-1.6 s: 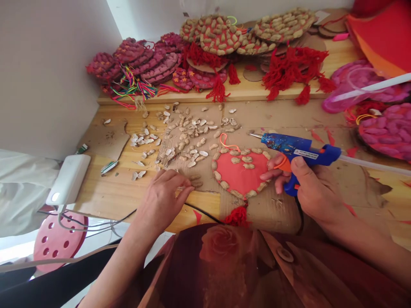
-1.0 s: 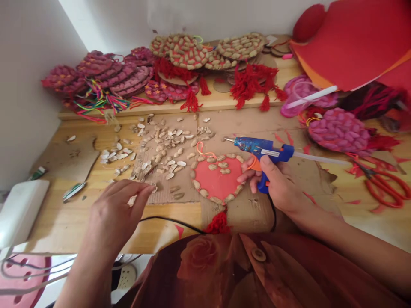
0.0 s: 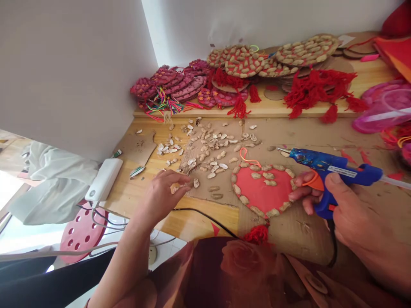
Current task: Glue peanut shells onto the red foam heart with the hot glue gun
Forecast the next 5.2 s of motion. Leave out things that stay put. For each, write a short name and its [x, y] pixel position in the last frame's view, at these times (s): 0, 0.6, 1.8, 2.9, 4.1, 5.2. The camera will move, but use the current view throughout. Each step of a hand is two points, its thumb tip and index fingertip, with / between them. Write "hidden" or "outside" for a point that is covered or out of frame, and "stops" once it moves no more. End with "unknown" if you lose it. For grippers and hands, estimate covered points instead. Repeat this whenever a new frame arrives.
blue hot glue gun: [331, 168] [333, 168] [341, 202] [333, 201] [320, 198] [320, 205]
peanut shell half: hidden [186, 181] [260, 190] [261, 190] [257, 187] [255, 178]
left hand: [189, 184]/[190, 181] [184, 183]/[186, 182] [264, 192]/[254, 191] [262, 190]/[255, 188] [259, 188]/[252, 188] [257, 178]/[248, 183]
right hand: [320, 172]/[306, 177] [321, 170]/[307, 179] [357, 220]/[334, 252] [345, 219]/[338, 254] [327, 214]/[322, 246] [329, 221]/[320, 247]

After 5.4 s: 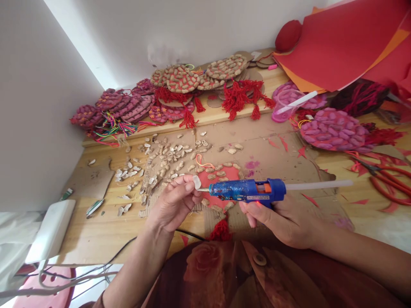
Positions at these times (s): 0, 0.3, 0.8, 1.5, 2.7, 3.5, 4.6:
blue hot glue gun: [247, 191] [246, 191] [247, 191] [247, 189] [248, 165] stops
left hand: [195, 183]/[195, 188] [194, 183]/[194, 188] [194, 184]/[194, 187] [193, 184]/[195, 189] [209, 183]/[214, 182] [209, 184]/[212, 185] [208, 196]/[216, 182]
right hand: [245, 203]/[255, 225] [245, 203]/[256, 224] [245, 202]/[257, 223] [245, 201]/[256, 222] [246, 174]/[240, 183] [245, 174]/[240, 182] [245, 172]/[238, 179]

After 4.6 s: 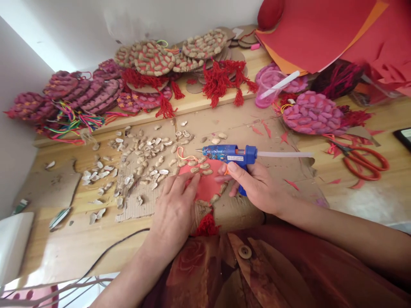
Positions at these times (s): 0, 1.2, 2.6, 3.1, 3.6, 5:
blue hot glue gun: [231, 155] [228, 157] [240, 149] [239, 150] [238, 151] [241, 148]
left hand: [192, 191]/[200, 175] [196, 189]/[199, 174] [125, 206]/[131, 198] [154, 200]/[157, 198] [164, 207]/[161, 209] [169, 207]/[171, 206]
right hand: [227, 163]/[221, 171] [225, 166]/[217, 168] [236, 153]/[227, 163] [235, 155]/[225, 167] [236, 156]/[224, 168] [239, 153]/[230, 169]

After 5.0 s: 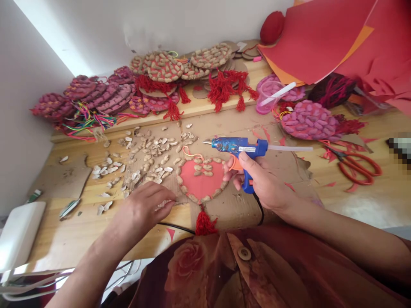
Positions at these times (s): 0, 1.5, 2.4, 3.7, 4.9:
blue hot glue gun: [240, 148] [234, 177] [234, 176] [231, 180] [230, 179]
peanut shell half: [173, 202] [185, 185] [183, 183] [177, 173] [177, 173]
left hand: [172, 201]/[174, 201] [183, 184]/[184, 188] [181, 182]/[182, 188] [176, 173]/[179, 177] [173, 173]/[178, 176]
right hand: [238, 152]/[230, 167] [233, 190]/[237, 206] [231, 187]/[240, 205] [228, 193]/[237, 214] [227, 190]/[240, 211]

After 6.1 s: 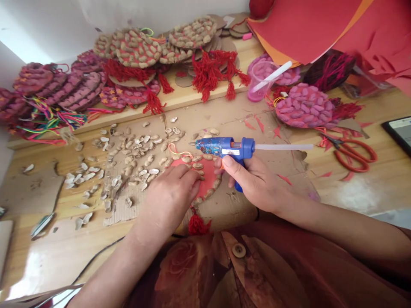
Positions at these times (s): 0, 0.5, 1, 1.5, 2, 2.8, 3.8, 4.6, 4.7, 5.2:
blue hot glue gun: [225, 148] [226, 148] [225, 149] [224, 150] [221, 155] [218, 157] [216, 157] [218, 154] stops
left hand: [197, 181]/[199, 180] [198, 181]/[199, 181] [198, 183]/[202, 181] [185, 199]/[199, 183] [200, 200]/[202, 179] [199, 199]/[201, 180] [198, 198]/[201, 178] [203, 199]/[199, 183] [204, 199]/[200, 182] [135, 204]/[142, 201]
right hand: [223, 157]/[221, 172] [223, 157]/[222, 174] [223, 158]/[223, 174] [221, 159]/[224, 178] [218, 165]/[215, 175] [216, 167]/[212, 175] [213, 167]/[207, 172] [213, 164]/[209, 169] [213, 164]/[210, 171] [216, 162]/[214, 174]

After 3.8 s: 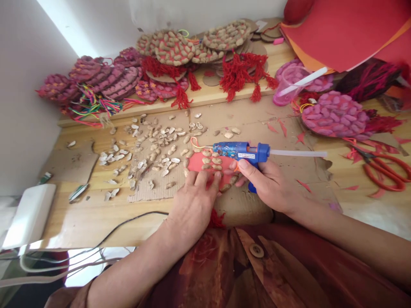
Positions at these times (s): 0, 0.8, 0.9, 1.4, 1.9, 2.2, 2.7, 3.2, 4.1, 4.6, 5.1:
blue hot glue gun: [241, 152] [244, 150] [244, 150] [245, 150] [244, 150] [247, 152] [245, 174] [244, 174] [244, 173] stops
peanut shell half: [170, 185] [170, 185] [170, 185] [170, 185] [169, 185] [169, 184] [186, 181] [188, 182] [190, 182] [188, 180] [187, 178]
left hand: [214, 191]/[219, 173] [219, 192]/[216, 177] [220, 192]/[217, 176] [159, 186]/[164, 184] [166, 185]/[168, 186] [167, 186]/[168, 184] [185, 182]/[185, 185] [187, 182]/[186, 187] stops
right hand: [239, 160]/[229, 166] [239, 158]/[231, 164] [239, 158]/[232, 165] [241, 157]/[235, 169] [243, 158]/[236, 171] [245, 160]/[237, 173] [248, 187]/[241, 204] [245, 187]/[248, 209] [243, 185]/[247, 206] [242, 186]/[251, 208] [240, 184]/[251, 209]

